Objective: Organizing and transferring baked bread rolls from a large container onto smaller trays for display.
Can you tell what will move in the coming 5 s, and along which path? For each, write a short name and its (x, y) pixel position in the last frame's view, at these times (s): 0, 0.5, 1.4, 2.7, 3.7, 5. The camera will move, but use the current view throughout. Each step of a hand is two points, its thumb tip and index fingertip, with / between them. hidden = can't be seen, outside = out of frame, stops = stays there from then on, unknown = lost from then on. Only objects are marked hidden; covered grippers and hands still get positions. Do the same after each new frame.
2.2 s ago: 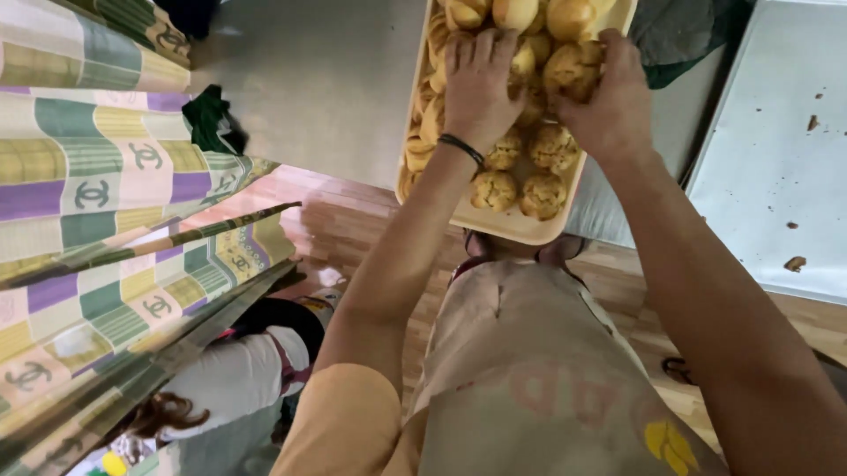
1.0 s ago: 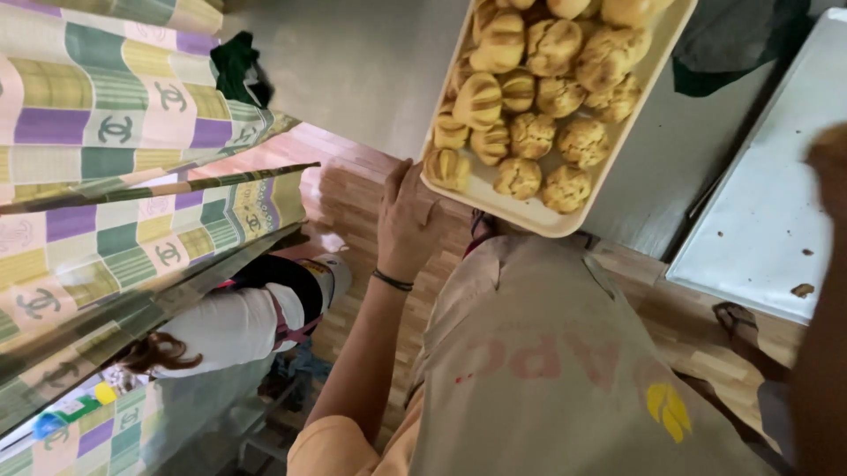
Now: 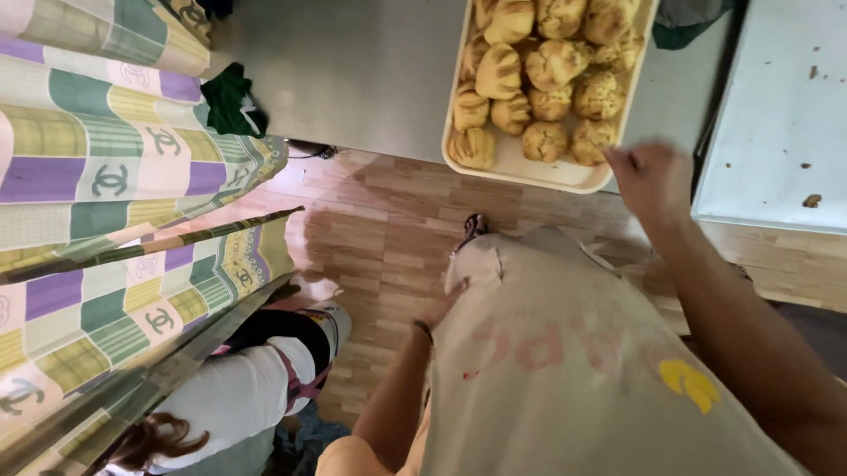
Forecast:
cream tray of bread rolls: (552, 50) (552, 50) (556, 63) (498, 52) (302, 51) (492, 67)
large cracked golden roll: (610, 17) (612, 18) (616, 20) (562, 22) (336, 16) hidden
cracked golden roll: (556, 63) (556, 63) (560, 67) (507, 84) (313, 77) hidden
right hand: (601, 158)/(633, 166) (667, 275)/(671, 265) (610, 173)/(618, 164) (584, 188)/(573, 164) (424, 156)/(417, 140) (776, 260)/(766, 257)

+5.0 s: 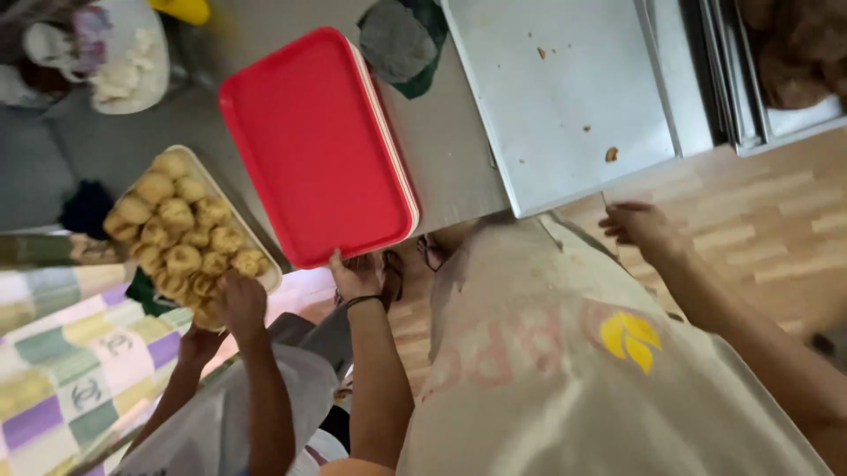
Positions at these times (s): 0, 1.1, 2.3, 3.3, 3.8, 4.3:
empty metal baking sheet: (559, 82) (563, 55) (560, 76) (567, 58) (555, 69) (555, 69)
smooth golden bun: hidden outside outside outside outside (682, 187)
left hand: (331, 255)/(341, 257) (496, 169)/(489, 156) (408, 79)/(387, 58) (583, 186)/(578, 162) (620, 228)/(599, 204) (592, 274)/(579, 255)
right hand: (603, 211)/(604, 207) (671, 151)/(684, 145) (654, 182)/(648, 159) outside outside unknown

